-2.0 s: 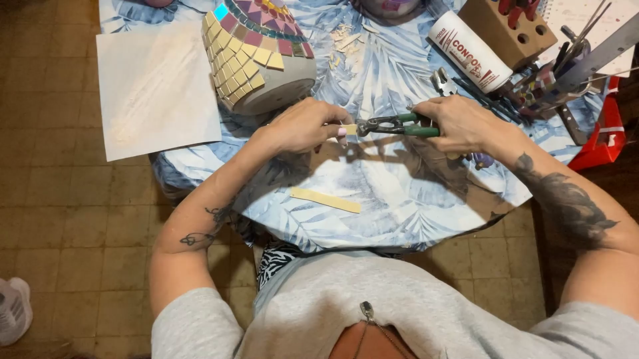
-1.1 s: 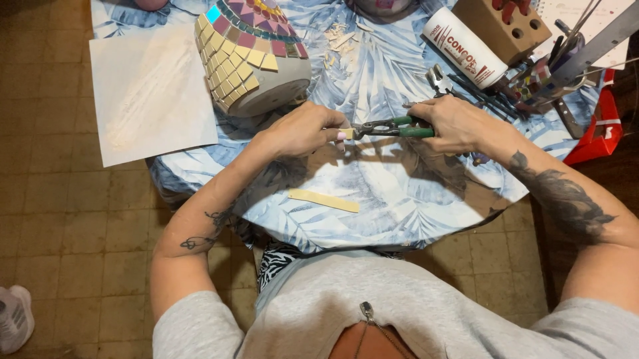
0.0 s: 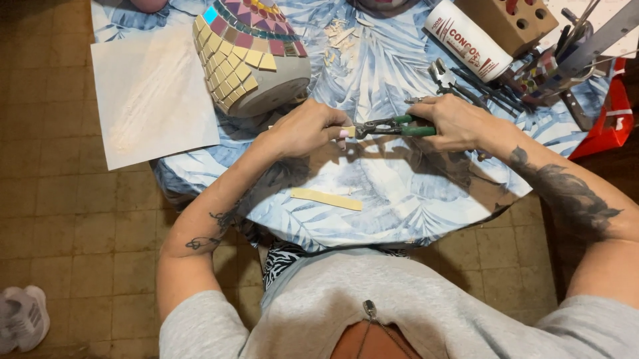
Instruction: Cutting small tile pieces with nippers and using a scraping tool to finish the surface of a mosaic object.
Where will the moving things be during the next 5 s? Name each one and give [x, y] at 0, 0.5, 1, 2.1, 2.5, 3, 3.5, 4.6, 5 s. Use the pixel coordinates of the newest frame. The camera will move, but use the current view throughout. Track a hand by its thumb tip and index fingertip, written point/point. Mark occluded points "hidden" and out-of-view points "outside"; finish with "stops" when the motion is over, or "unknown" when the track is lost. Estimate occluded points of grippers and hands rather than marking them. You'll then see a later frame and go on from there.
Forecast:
green-handled tile nippers: [392, 127] [394, 128] [395, 129] [394, 120] [404, 120] [473, 113] [477, 109] stops
yellow tile strip: [348, 131] [352, 132] [354, 134] [272, 133] [303, 147] [289, 177] [282, 189] [298, 138] [338, 120]
yellow tile strip: [326, 198] [326, 198] [326, 198] [326, 198] [326, 198] [337, 199] [331, 213] [347, 142] [354, 134]
left hand: [348, 133]/[343, 140] [350, 133]/[346, 142] [354, 135]/[350, 142] [353, 139]/[333, 147] [346, 158]/[329, 143] [322, 196]/[313, 183] [310, 213]/[303, 206] [332, 144]/[323, 142] [338, 130]/[337, 117]
right hand: [422, 139]/[414, 125] [426, 141]/[416, 128] [419, 139]/[415, 128] [419, 140]/[413, 129] [417, 147]/[419, 123] [458, 131]/[503, 113] [360, 207]/[396, 149] [347, 69]/[349, 45] [403, 117]/[411, 105]

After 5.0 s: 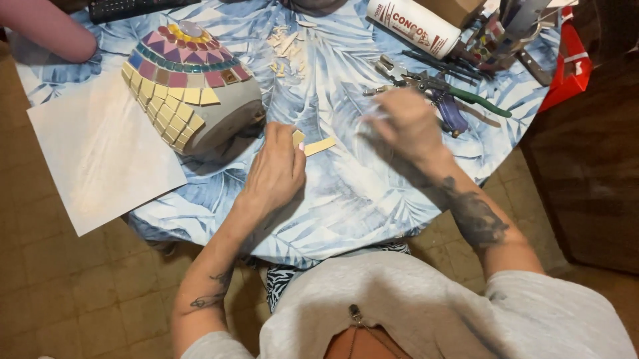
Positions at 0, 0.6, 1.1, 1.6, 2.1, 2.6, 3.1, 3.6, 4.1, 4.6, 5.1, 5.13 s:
green-handled tile nippers: [444, 90] [430, 97] [465, 84] [430, 87] [412, 93] [349, 100] [388, 78] [386, 92] [375, 88] [371, 100] [359, 133] [358, 134]
yellow tile strip: [298, 138] [318, 130] [325, 122] [324, 128] [323, 135] [321, 149] [309, 153] [299, 150] [333, 154] [292, 158] [280, 163] [280, 163]
yellow tile strip: [318, 148] [328, 145] [320, 149] [320, 146] [300, 127] stops
left hand: [299, 148]/[297, 133] [335, 124]/[302, 147] [321, 109]/[322, 143] [303, 171]/[300, 160] [317, 152]/[316, 150] [330, 154]/[319, 157] [271, 153]/[293, 149] [291, 171]/[299, 142] [321, 161]/[321, 176] [303, 155]/[307, 144] [289, 159]/[292, 153] [289, 159]/[292, 153]
right hand: [364, 117]/[369, 104] [438, 139]/[474, 94] [442, 127]/[448, 92] [409, 122]/[403, 108] [391, 134]/[392, 128] [332, 147]/[336, 136] [348, 140]/[359, 125] [340, 146]/[351, 136] [343, 151]/[347, 128] [334, 155]/[344, 139] [383, 145]/[372, 131] [382, 147]/[371, 131]

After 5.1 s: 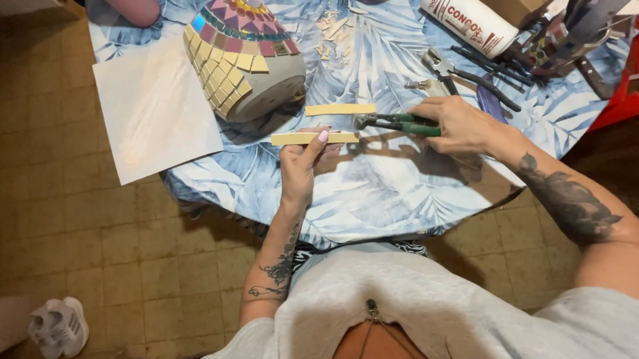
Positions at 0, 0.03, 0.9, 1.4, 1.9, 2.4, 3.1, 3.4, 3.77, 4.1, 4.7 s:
left hand: [324, 135]/[327, 130] [324, 135]/[327, 130] [321, 133]/[328, 130] [324, 134]/[331, 129] [328, 132]/[334, 126] [308, 132]/[313, 127] [320, 133]/[323, 130] [323, 135]/[325, 131] [321, 132]/[323, 127] [324, 128]/[327, 124] [325, 127]/[326, 123]

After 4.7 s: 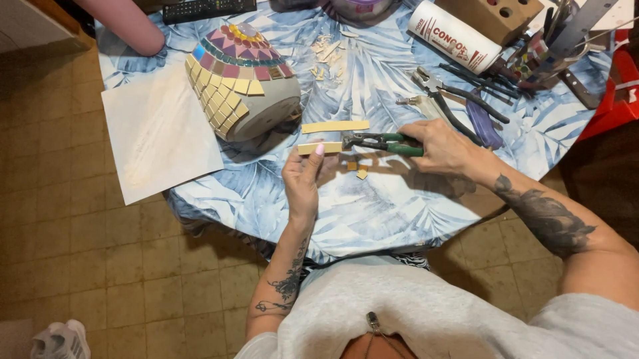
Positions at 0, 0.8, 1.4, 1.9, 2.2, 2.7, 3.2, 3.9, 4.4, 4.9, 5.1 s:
yellow tile strip: [321, 149] [330, 148] [333, 149] [332, 150] [330, 149] [333, 151] [333, 151] [337, 149] stops
left hand: [321, 145]/[322, 141] [320, 146]/[321, 147] [325, 147]/[327, 149] [326, 147]/[327, 150] [319, 145]/[328, 147] [322, 147]/[326, 148] [327, 149]/[328, 148] [329, 151]/[330, 146] [332, 151]/[331, 146] [339, 153]/[338, 149] [339, 153]/[337, 149]
right hand: [403, 154]/[403, 146] [407, 148]/[401, 134] [407, 145]/[402, 131] [408, 153]/[400, 139] [401, 147]/[408, 140] [396, 160]/[395, 144] [398, 161]/[396, 146] [405, 159]/[408, 151] [402, 152]/[410, 152] [406, 154]/[404, 143] [407, 155]/[403, 142]

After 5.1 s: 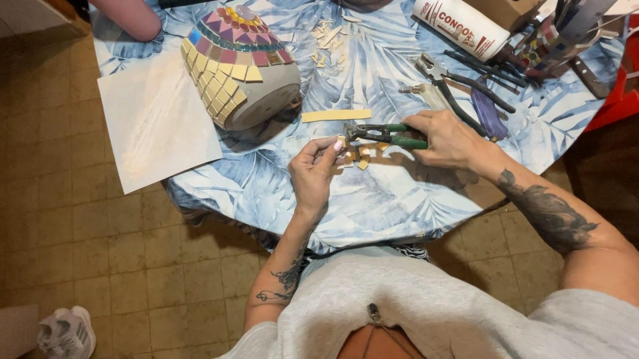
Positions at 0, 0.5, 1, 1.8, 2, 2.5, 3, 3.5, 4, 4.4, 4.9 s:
green-handled tile nippers: [385, 135] [383, 137] [387, 136] [416, 116] [420, 117] [411, 122] [402, 133] [403, 134] [395, 131] [392, 136] [393, 137]
yellow tile strip: [336, 116] [336, 116] [336, 116] [346, 117] [347, 119] [350, 139] [346, 144] [326, 142] [318, 144] stops
left hand: [339, 142]/[338, 138] [339, 143]/[338, 138] [315, 137]/[345, 119] [339, 133]/[344, 112] [332, 123]/[336, 114] [341, 139]/[342, 138] [342, 143]/[343, 140] [327, 145]/[305, 128] [314, 146]/[312, 138] stops
right hand: [409, 145]/[406, 132] [405, 147]/[404, 138] [414, 146]/[417, 140] [424, 142]/[424, 126] [429, 146]/[427, 129] [436, 143]/[429, 125] [428, 149]/[423, 133] [432, 149]/[431, 136] [419, 146]/[420, 134] [413, 152]/[410, 136] [414, 154]/[410, 134]

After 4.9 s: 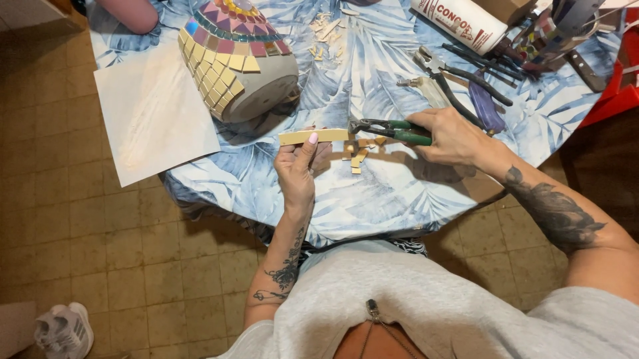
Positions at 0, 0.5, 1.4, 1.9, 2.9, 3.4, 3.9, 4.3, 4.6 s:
left hand: [312, 137]/[311, 130] [314, 137]/[314, 130] [325, 139]/[326, 132] [326, 136]/[323, 128] [310, 135]/[314, 131] [311, 138]/[315, 132] [314, 137]/[316, 132] [320, 136]/[324, 132] [321, 136]/[325, 132]
right hand: [411, 146]/[407, 126] [408, 144]/[411, 136] [415, 145]/[406, 123] [416, 145]/[412, 130] [409, 141]/[410, 126] [399, 148]/[404, 134] [402, 139]/[416, 140] [402, 140]/[405, 121] [404, 144]/[408, 127]

